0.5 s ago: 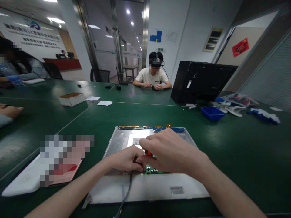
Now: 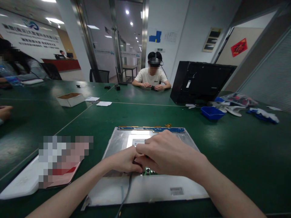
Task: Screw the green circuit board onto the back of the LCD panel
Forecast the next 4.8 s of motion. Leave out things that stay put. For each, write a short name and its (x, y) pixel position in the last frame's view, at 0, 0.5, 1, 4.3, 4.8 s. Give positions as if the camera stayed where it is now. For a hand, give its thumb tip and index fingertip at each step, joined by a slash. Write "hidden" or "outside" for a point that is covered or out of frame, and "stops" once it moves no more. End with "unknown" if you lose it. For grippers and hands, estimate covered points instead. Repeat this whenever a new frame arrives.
right hand: (142, 158)/(147, 158) (140, 160)/(144, 156) (142, 159)/(146, 156) (145, 164)/(144, 160) (143, 159)/(145, 157)

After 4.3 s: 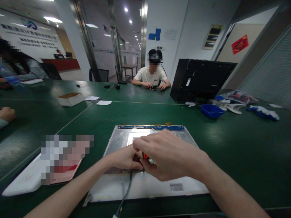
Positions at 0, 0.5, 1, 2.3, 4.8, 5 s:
right hand: (144, 160)/(143, 156) (142, 155)/(145, 153) (140, 155)/(145, 153) (142, 158)/(142, 155) (141, 161)/(141, 159) (135, 162)/(141, 159)

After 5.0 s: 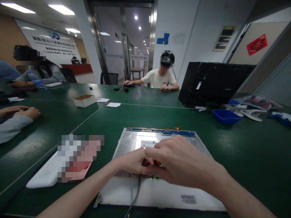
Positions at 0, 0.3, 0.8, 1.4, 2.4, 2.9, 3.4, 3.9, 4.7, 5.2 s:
right hand: (148, 168)/(154, 165) (154, 169)/(153, 165) (156, 166)/(155, 165) (156, 170)/(153, 165) (155, 166)/(156, 165) (155, 165)/(156, 165) (151, 162)/(156, 164) (150, 165)/(157, 164) (157, 165)/(157, 164) (156, 163)/(155, 162)

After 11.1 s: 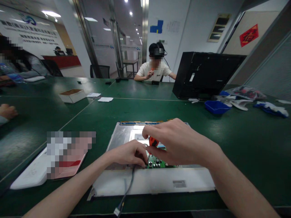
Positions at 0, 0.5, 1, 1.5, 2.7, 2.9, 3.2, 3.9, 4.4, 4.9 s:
orange and black screwdriver: (153, 143) (166, 129) (181, 115) (192, 115) (192, 114) (192, 117) (189, 117) (187, 120) (182, 126) (182, 127)
left hand: (146, 169)/(148, 165) (145, 146)/(142, 149) (144, 137)/(148, 133) (148, 134)/(147, 135) (174, 147)/(174, 147) (173, 145)/(174, 146) (172, 146)/(174, 146) (175, 147)/(174, 146) (173, 147)/(174, 147) (172, 147)/(174, 147)
right hand: (150, 145)/(150, 143) (163, 131)/(163, 126) (177, 118)/(178, 112) (188, 117)/(189, 111) (189, 118)/(188, 112) (189, 119)/(189, 114) (187, 120)/(186, 115) (185, 123)/(184, 118) (184, 129)/(181, 127) (183, 130)/(181, 128)

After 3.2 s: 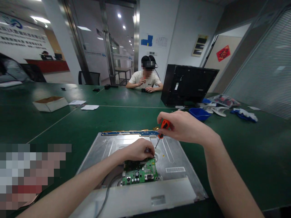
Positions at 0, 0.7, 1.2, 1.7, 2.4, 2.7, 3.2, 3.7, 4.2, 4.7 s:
orange and black screwdriver: (163, 128) (161, 130) (158, 137) stops
right hand: (161, 130)/(160, 126) (159, 134)/(159, 129) (159, 140)/(156, 138) (158, 141)/(157, 139) (160, 142)/(156, 140) (156, 139)/(157, 138) (154, 139)/(154, 135) (152, 139)/(153, 135) (153, 140)/(154, 137) (154, 137)/(152, 133)

